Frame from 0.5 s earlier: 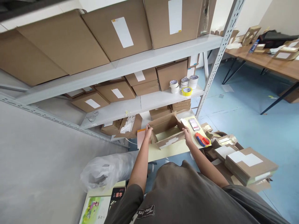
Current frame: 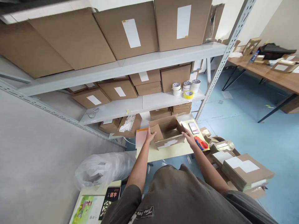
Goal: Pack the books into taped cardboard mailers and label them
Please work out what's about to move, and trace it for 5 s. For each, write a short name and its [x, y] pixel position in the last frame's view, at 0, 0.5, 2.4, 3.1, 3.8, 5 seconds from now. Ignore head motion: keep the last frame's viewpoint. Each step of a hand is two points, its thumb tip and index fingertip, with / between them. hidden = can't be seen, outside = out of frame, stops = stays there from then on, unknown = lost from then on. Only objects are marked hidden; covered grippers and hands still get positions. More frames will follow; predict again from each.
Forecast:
brown cardboard mailer box: [167, 133] [165, 134] [165, 140] stops
orange and blue tape dispenser: [201, 143] [201, 143] [201, 143] [201, 143] [197, 139] [174, 136]
left hand: [157, 131]/[151, 125] [154, 131]/[149, 123] [153, 138]/[152, 135] stops
right hand: [182, 132]/[183, 127] [177, 133]/[178, 127] [172, 143]/[179, 140] [175, 143]/[178, 136] [195, 136]/[197, 129] [176, 138]/[175, 134]

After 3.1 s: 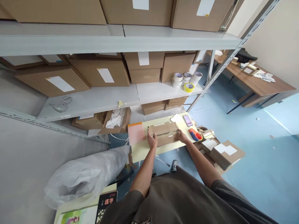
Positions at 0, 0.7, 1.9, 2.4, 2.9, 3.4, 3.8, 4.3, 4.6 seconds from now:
orange and blue tape dispenser: [195, 134] [193, 131] [174, 130] [166, 133] [166, 133] [167, 132] [172, 131] stops
left hand: [155, 134]/[148, 131] [153, 131]/[147, 130] [154, 133]/[148, 131] [154, 133]/[147, 130] [156, 133]/[157, 132] [151, 130]/[152, 134] [143, 136]/[146, 138] [148, 136]/[150, 140] [150, 138]/[150, 140]
right hand: [176, 137]/[177, 130] [195, 129]/[196, 123] [179, 133]/[177, 129] [169, 136]/[169, 134] [168, 135]/[168, 134] [169, 133]/[174, 133] [172, 132]/[177, 131] [170, 132]/[173, 131] [170, 132]/[173, 130]

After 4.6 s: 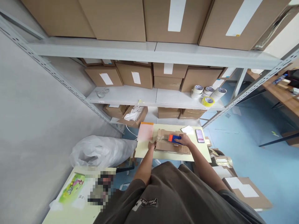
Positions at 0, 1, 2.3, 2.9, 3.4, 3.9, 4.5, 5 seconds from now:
brown cardboard mailer box: [171, 142] [173, 141] [172, 139] [171, 141] [170, 134] [169, 138] [172, 131] [173, 134]
orange and blue tape dispenser: [175, 139] [207, 144] [202, 152] stops
left hand: [155, 139]/[154, 141] [160, 136]/[159, 135] [160, 135]/[158, 135] [161, 136]/[158, 137] [153, 126]/[153, 126] [159, 140]/[155, 135] [161, 136]/[156, 131] unknown
right hand: [175, 140]/[179, 140] [207, 144]/[212, 144] [182, 139]/[184, 139] [181, 140]/[183, 140] [188, 131]/[186, 130] unknown

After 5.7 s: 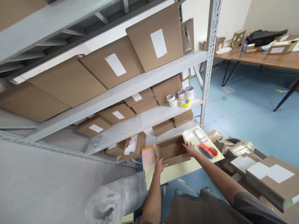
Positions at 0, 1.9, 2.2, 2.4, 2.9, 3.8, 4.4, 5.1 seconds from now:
pink book with orange spine: [149, 157] [151, 156] [151, 157] [148, 161] [138, 163] [174, 142] [174, 148] [174, 148]
left hand: [167, 166]/[163, 159] [147, 163]/[147, 160] [146, 165]/[145, 163] [144, 168]/[144, 166] [133, 175]/[132, 171] [176, 149]/[175, 151] [156, 156]/[151, 155] [165, 156]/[159, 150]

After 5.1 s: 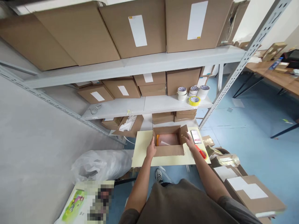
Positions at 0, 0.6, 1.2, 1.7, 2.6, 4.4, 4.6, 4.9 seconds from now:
orange and blue tape dispenser: [202, 153] [202, 153] [202, 153] [202, 153] [202, 153] [194, 149] [183, 144] [163, 136]
left hand: [157, 144]/[153, 137] [158, 134]/[157, 130] [158, 133]/[158, 127] [155, 152]/[156, 141] [158, 139]/[160, 135] [156, 140]/[155, 136] stops

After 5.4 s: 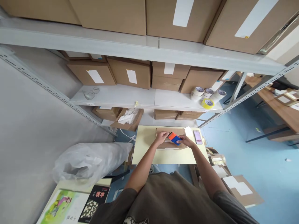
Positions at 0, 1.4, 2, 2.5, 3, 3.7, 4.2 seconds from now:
brown cardboard mailer box: [171, 139] [171, 139] [171, 139] [171, 139] [171, 139] [173, 138] [165, 136]
orange and blue tape dispenser: [174, 138] [187, 138] [185, 136] [180, 135] [182, 135] [203, 134] [195, 134]
left hand: [168, 134]/[169, 134] [174, 132]/[175, 133] [147, 133]/[149, 134] [155, 137]/[155, 139] [156, 135]/[154, 136] [160, 134]/[159, 136] [152, 133]/[153, 134]
right hand: [177, 142]/[176, 141] [182, 139]/[182, 139] [180, 137]/[185, 138] [178, 138]/[183, 138] [179, 136]/[184, 137] [199, 136]/[204, 136] [194, 135]/[199, 136]

